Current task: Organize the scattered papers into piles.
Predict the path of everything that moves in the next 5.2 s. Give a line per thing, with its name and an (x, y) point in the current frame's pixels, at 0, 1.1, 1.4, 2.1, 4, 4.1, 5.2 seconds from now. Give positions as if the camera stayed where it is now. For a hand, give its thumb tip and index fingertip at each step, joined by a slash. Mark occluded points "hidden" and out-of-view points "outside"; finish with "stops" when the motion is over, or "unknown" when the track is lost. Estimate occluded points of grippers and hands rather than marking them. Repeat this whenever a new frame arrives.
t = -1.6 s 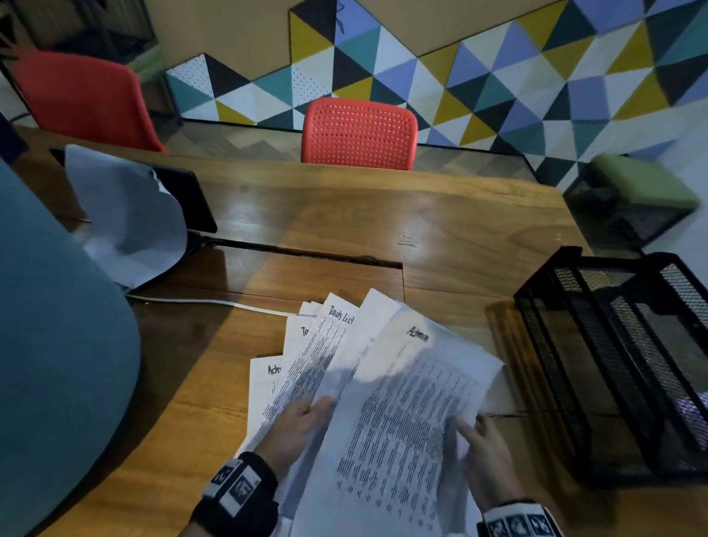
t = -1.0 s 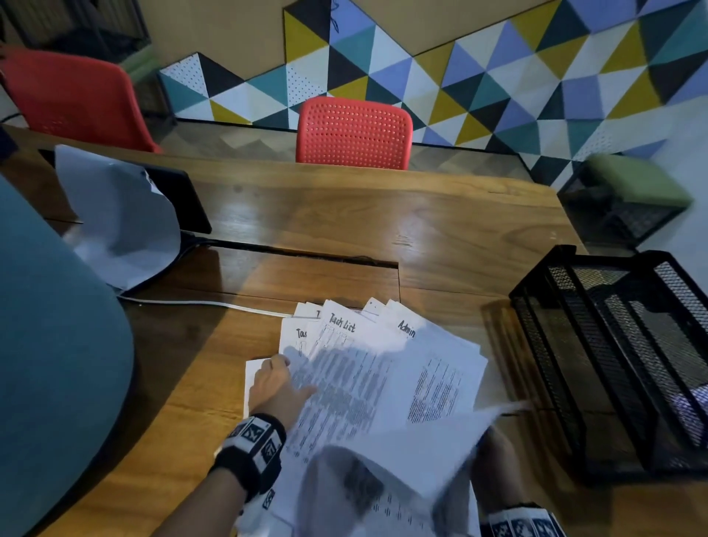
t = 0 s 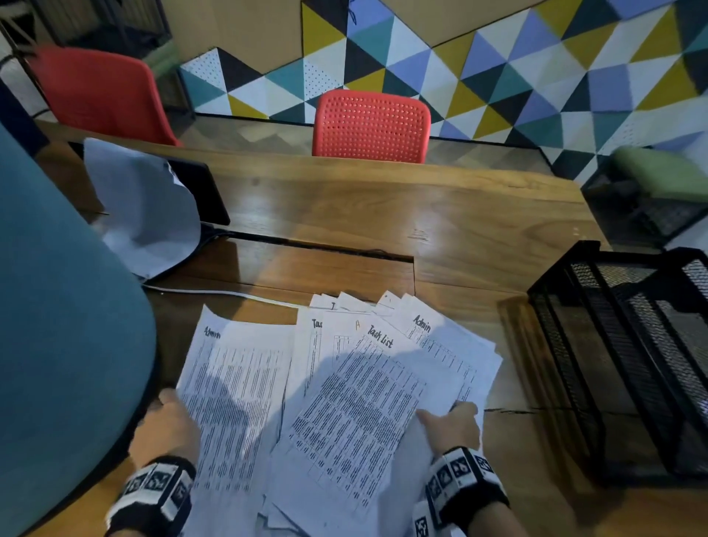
printed sheets headed Admin: (230, 415) (215, 407) stops
printed sheet headed Task List: (356, 426) (532, 417) stops
printed sheets headed Admin: (454, 360) (412, 413) (415, 400) (383, 401) hidden hidden (431, 471)
left hand: (177, 424)/(165, 406) (378, 395)/(349, 357) (381, 402)/(376, 364) (332, 368)/(337, 368) unknown
right hand: (419, 408)/(449, 410) (447, 405)/(454, 409) (455, 396)/(487, 390) (458, 410)/(444, 402) unknown

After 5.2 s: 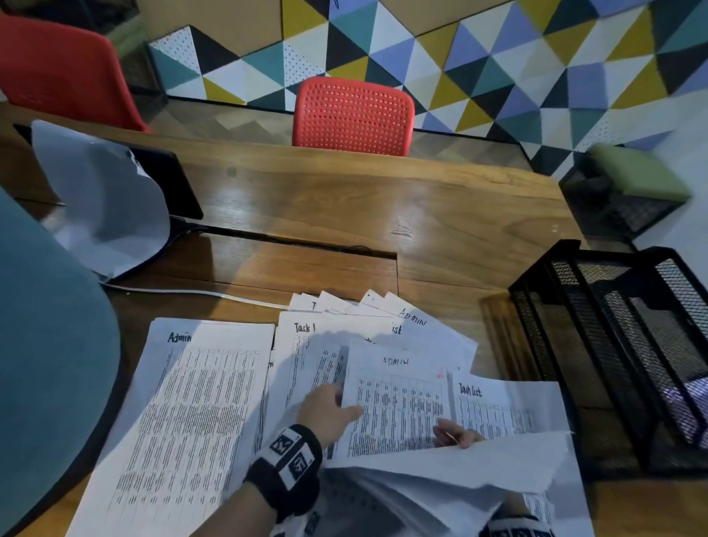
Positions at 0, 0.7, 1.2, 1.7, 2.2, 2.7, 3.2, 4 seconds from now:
printed sheets headed Admin: (415, 476) (381, 437) (385, 422) (237, 380) (199, 416) (192, 415) stops
Task List sheets with red 23: hidden hidden hidden (348, 428) (348, 428) (400, 425) (383, 433) (379, 442)
left hand: (364, 403)/(355, 397) (320, 343)/(323, 372) (336, 364)/(359, 362) (191, 380)/(184, 368) (220, 404)/(195, 373) (339, 361)/(344, 362) (338, 395)/(319, 378) (324, 376)/(336, 382)

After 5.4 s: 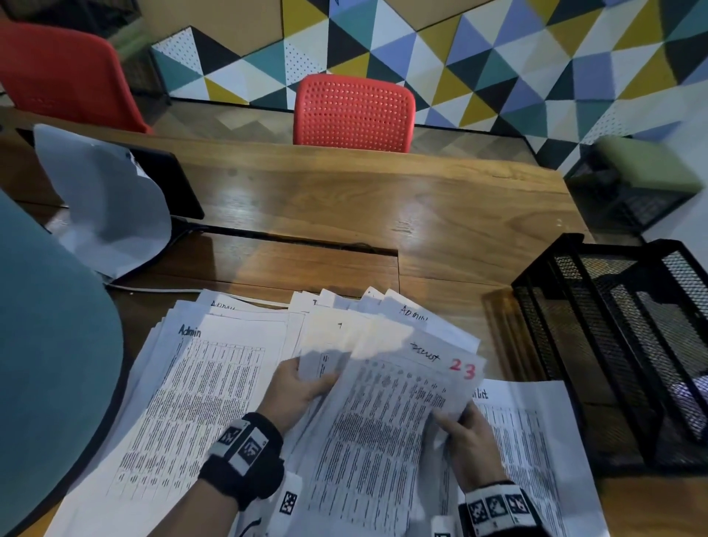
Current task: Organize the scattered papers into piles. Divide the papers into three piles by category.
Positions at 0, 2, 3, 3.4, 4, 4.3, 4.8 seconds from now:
Task List sheets with red 23: (376, 437) (384, 433) (518, 472) (522, 467) (522, 467) hidden hidden
printed sheet headed Task List: hidden (344, 326) (344, 326) (365, 421) (478, 440) (515, 453) (531, 445)
left hand: (339, 369)/(338, 369) (328, 340)/(347, 351) (335, 402)/(277, 367) (321, 383)/(309, 380) (331, 399)/(309, 397) (358, 402)/(309, 384) (302, 389)/(288, 371)
right hand: (431, 414)/(433, 394) (441, 425)/(440, 412) (577, 468)/(583, 461) (511, 437)/(541, 409) (534, 426)/(541, 428) (554, 442)/(574, 423) (423, 431)/(440, 407)

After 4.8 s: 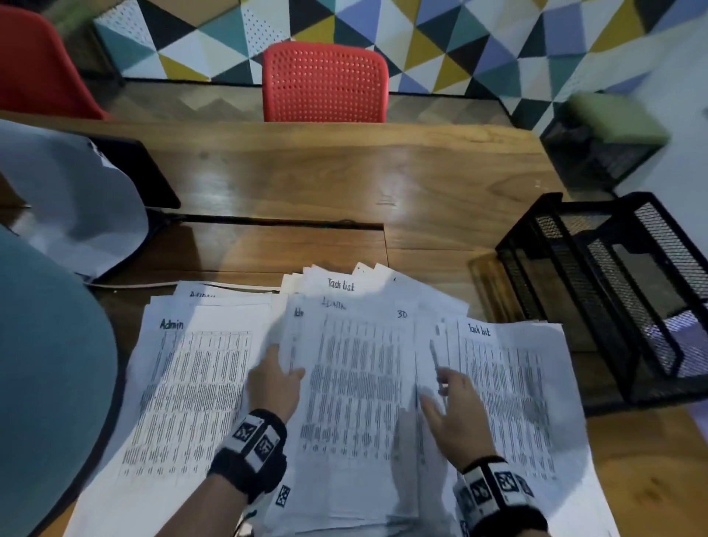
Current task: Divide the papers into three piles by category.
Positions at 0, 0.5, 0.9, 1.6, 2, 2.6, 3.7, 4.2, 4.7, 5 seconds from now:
Admin sheets numbered 30: (354, 393) (379, 393) (404, 381) (390, 382) (389, 390) (379, 385) (193, 397) stops
printed sheets headed Task List: hidden hidden hidden hidden hidden hidden (386, 376) (402, 385) (407, 384) (397, 387)
left hand: (302, 368)/(286, 352) (331, 365)/(310, 353) (326, 352)/(325, 349) (330, 344)/(330, 338) (317, 329)/(327, 340) (359, 378)/(342, 371) (327, 349)/(327, 362) (323, 336)/(322, 330) (323, 317)/(320, 323) (337, 324)/(361, 350)
right hand: (421, 394)/(435, 370) (417, 365)/(439, 358) (458, 360)/(450, 349) (431, 373)/(431, 372) (428, 373)/(437, 350) (414, 362)/(409, 349) (408, 358)/(416, 341) (434, 375)/(434, 362) (452, 356)/(447, 359) (433, 379)/(430, 365)

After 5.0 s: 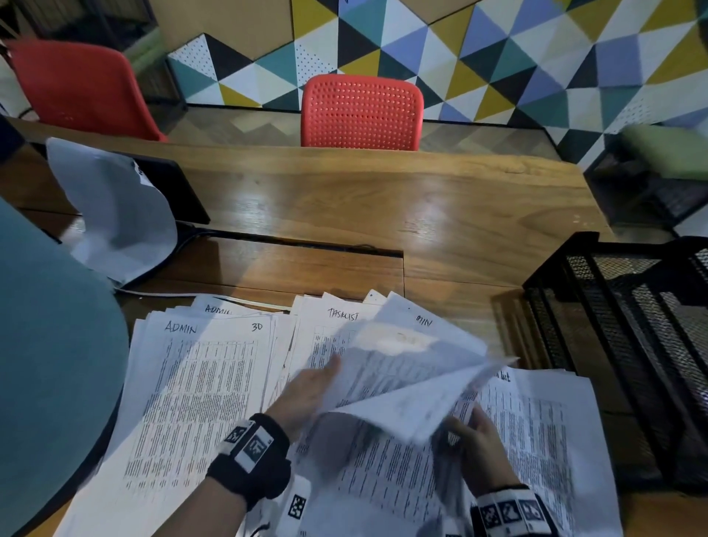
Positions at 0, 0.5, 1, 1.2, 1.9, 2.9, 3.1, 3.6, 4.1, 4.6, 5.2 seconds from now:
printed sheets headed Task List: (387, 432) (389, 451) (392, 438) (400, 436) (439, 423) (543, 458) stops
printed sheets headed Admin: hidden hidden hidden hidden hidden (333, 438) (374, 429) (423, 427) (397, 446) (394, 454) (375, 453)
left hand: (337, 353)/(361, 383) (317, 369)/(313, 369) (325, 352)/(340, 361) (309, 346)/(315, 344) (320, 366)/(314, 361) (288, 393)/(273, 377) (310, 383)/(286, 370) (329, 405)/(308, 398) (348, 402)/(342, 383) (328, 368)/(336, 375) (323, 367)/(336, 383)
right hand: (437, 424)/(437, 408) (435, 420)/(432, 422) (435, 418)/(433, 394) (447, 416)/(444, 404) (480, 403)/(478, 397) (378, 418)/(383, 427) (421, 425)/(419, 424) (480, 443)/(474, 442) (445, 443)/(457, 421) (480, 396)/(453, 406) (432, 432)/(431, 419)

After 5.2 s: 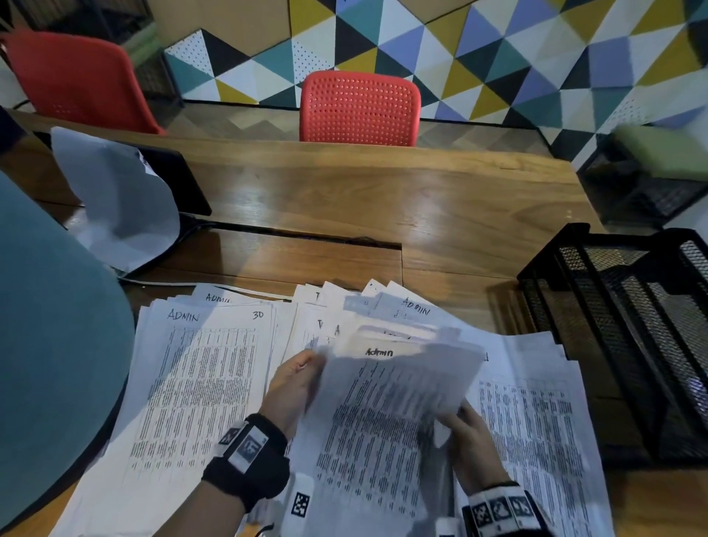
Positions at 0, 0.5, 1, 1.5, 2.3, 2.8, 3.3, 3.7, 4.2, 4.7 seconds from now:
printed sheets headed Admin: (376, 432) (295, 386) (212, 407) (193, 401) stops
printed sheets headed Task List: hidden (377, 423) (377, 423) (355, 407) (367, 399) (385, 415) (371, 421) (382, 418) (502, 447) (491, 447)
left hand: (326, 350)/(338, 366) (246, 355)/(234, 344) (174, 402)/(163, 373) (299, 342)/(305, 344) (295, 372)/(286, 364) (308, 364)/(303, 363) (317, 379)/(316, 377) (315, 346)/(327, 358) (346, 392)/(298, 374) (349, 399)/(302, 372)
right hand: (430, 413)/(430, 402) (404, 388)/(412, 385) (366, 396)/(410, 386) (415, 398)/(415, 388) (439, 398)/(439, 428) (445, 429)/(430, 426) (425, 428)/(433, 418) (437, 407)/(436, 401) (576, 440)/(594, 449) (383, 442)/(388, 433)

